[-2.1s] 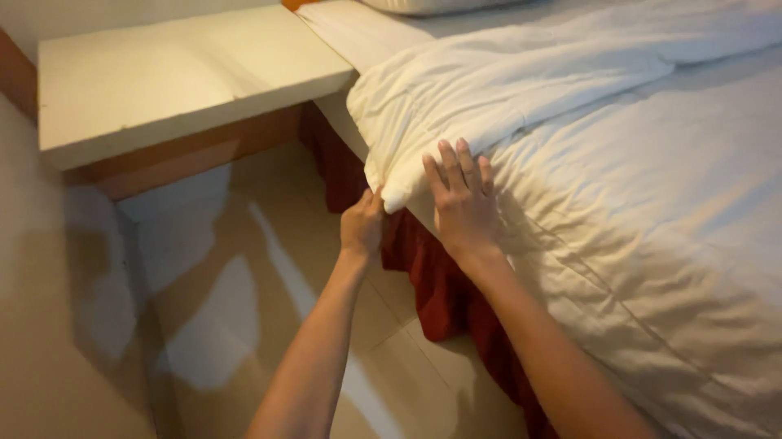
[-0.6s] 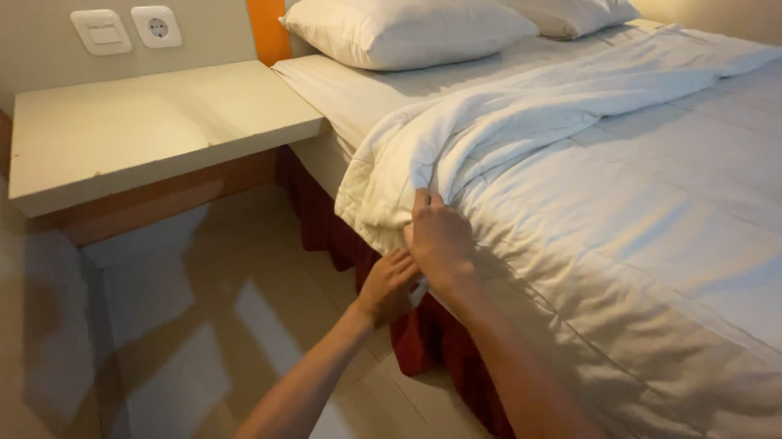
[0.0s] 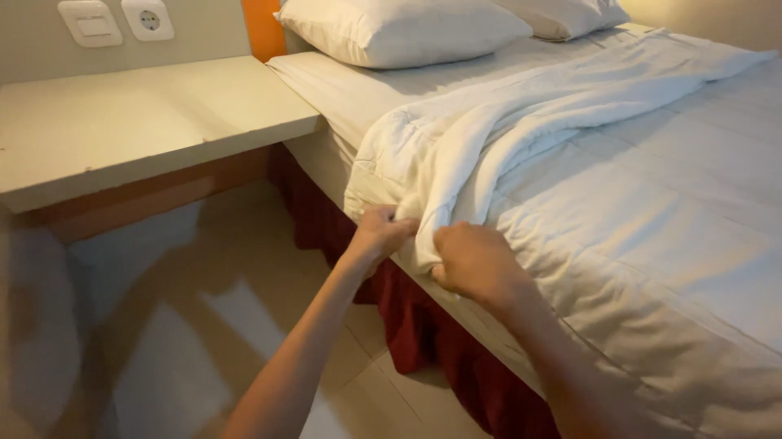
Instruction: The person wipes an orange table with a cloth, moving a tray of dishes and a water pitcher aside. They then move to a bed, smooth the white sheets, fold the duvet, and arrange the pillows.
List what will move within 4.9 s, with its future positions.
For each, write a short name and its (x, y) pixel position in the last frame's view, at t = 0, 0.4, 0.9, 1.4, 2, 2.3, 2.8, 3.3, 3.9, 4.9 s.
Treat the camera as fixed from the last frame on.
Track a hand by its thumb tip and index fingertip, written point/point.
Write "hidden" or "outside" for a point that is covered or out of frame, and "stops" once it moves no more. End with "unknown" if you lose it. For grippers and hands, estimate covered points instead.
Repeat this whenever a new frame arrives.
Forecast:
white quilted duvet: (599, 183) (602, 170) (643, 189) (665, 194) (659, 215) (640, 213) (631, 212) (613, 206) (583, 204) (616, 172)
left hand: (418, 223)/(416, 226) (484, 281)/(475, 271) (517, 342)/(517, 314) (458, 244)/(435, 231) (431, 250)/(427, 217) (419, 246)/(416, 234) (390, 260)/(389, 238) (394, 262)/(396, 246) (357, 194)/(336, 177) (348, 189)/(343, 190)
right hand: (438, 271)/(447, 256) (519, 222)/(479, 186) (551, 308)/(522, 280) (577, 296)/(626, 253) (576, 340)/(578, 325) (489, 324)/(498, 294) (478, 287)/(480, 271) (478, 322)/(483, 313) (455, 277)/(468, 266) (465, 266)/(478, 232)

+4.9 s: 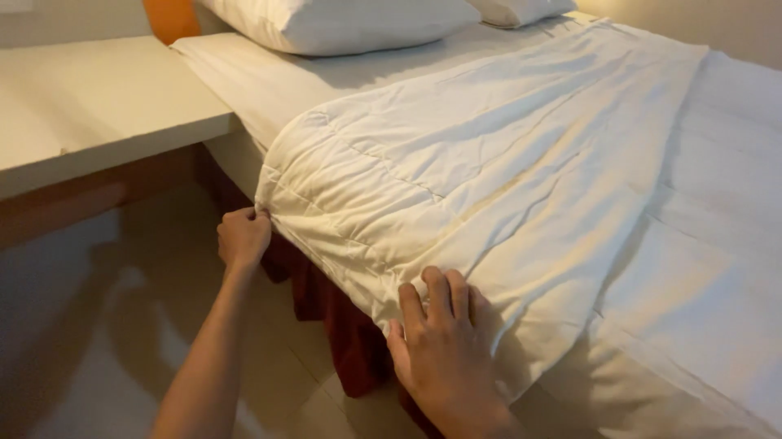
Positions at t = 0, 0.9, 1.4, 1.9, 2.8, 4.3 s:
white quilted duvet: (568, 201) (598, 216) (552, 193) (550, 118) (607, 75) (642, 78)
left hand: (264, 210)/(259, 210) (422, 144)/(410, 124) (378, 103)/(367, 92) (364, 81)/(359, 90) (440, 77)/(426, 88) (492, 76)/(476, 87)
right hand: (391, 332)/(406, 288) (511, 196)/(507, 180) (494, 148)/(501, 131) (418, 105)/(430, 88) (485, 95)/(497, 86) (504, 88)/(526, 84)

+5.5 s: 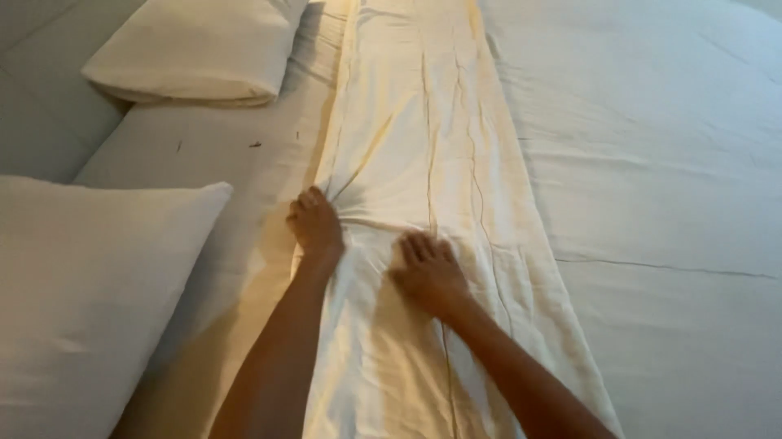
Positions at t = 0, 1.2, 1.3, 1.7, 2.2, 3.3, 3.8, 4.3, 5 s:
white quilted duvet: (538, 207) (595, 244) (585, 251) (605, 346) outside outside outside outside outside
left hand: (330, 224)/(316, 207) (480, 276)/(460, 245) (482, 284)/(461, 254) (460, 349)/(429, 308) outside outside outside outside outside
right hand: (389, 272)/(406, 236) (543, 270)/(554, 245) (549, 270)/(565, 248) (505, 336)/(506, 310) (550, 424)/(545, 378) (671, 394)/(648, 364) outside outside outside

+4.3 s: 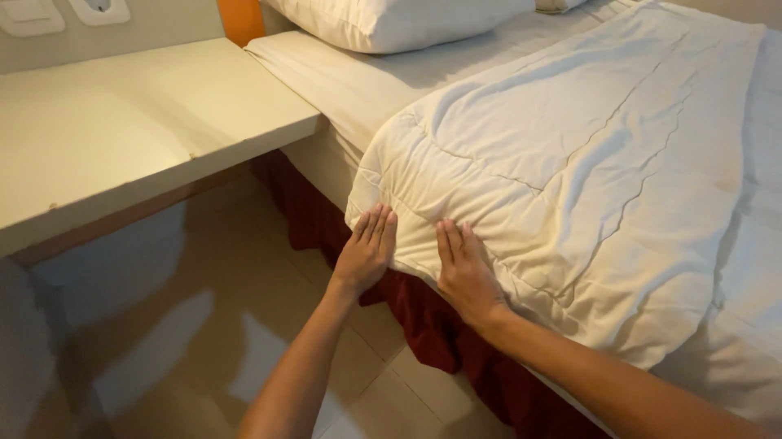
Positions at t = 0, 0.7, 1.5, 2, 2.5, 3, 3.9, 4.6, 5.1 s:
white quilted duvet: (599, 201) (602, 173) (647, 177) stops
plump white pillow: (397, 21) (397, 21) (397, 21) (397, 21) (397, 21) (407, 46) (400, 25) outside outside
left hand: (385, 236)/(388, 209) (365, 226)/(375, 191) (259, 19)/outside outside outside outside outside outside outside
right hand: (448, 272)/(449, 238) (402, 219)/(404, 193) (419, 45)/(428, 30) (431, 12)/outside outside outside outside outside outside

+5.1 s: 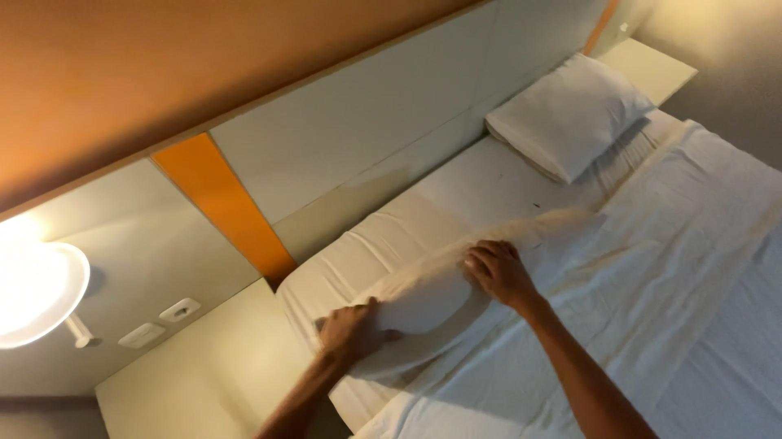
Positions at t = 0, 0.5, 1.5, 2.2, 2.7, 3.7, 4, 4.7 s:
plump white pillow: (446, 293) (431, 297) (419, 313) (432, 304) (433, 318) (428, 302) (429, 301) (438, 254)
left hand: (400, 336)/(371, 311) (355, 337)/(332, 295) (299, 260)/(295, 269) (384, 277)/(366, 276) (319, 328)/(306, 315) (447, 262)/(412, 247) (430, 240)/(413, 250) (418, 230)/(405, 224)
right hand: (472, 263)/(475, 254) (526, 276)/(523, 240) (561, 256)/(560, 249) (464, 258)/(477, 256) (553, 296)/(548, 262) (497, 255)/(493, 234) (501, 238)/(500, 235) (472, 206)/(469, 199)

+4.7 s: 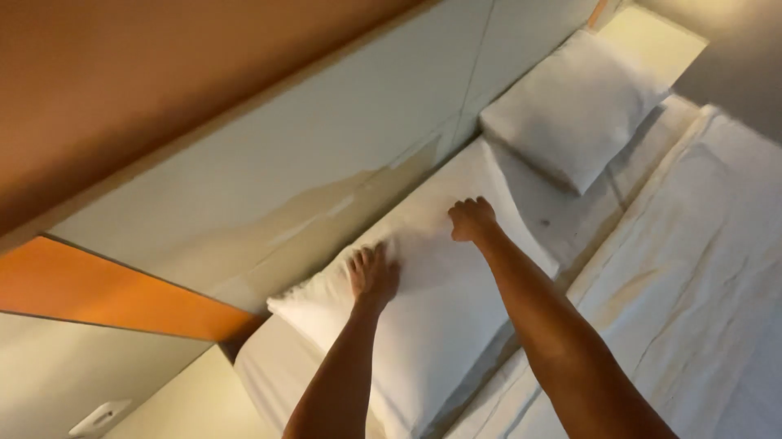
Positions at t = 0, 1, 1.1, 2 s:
left hand: (397, 264)/(382, 254) (417, 319)/(405, 293) (418, 318)/(406, 292) (404, 428)/(412, 400)
right hand: (462, 231)/(457, 220) (449, 272)/(453, 252) (458, 263)/(464, 244) (472, 303)/(477, 282)

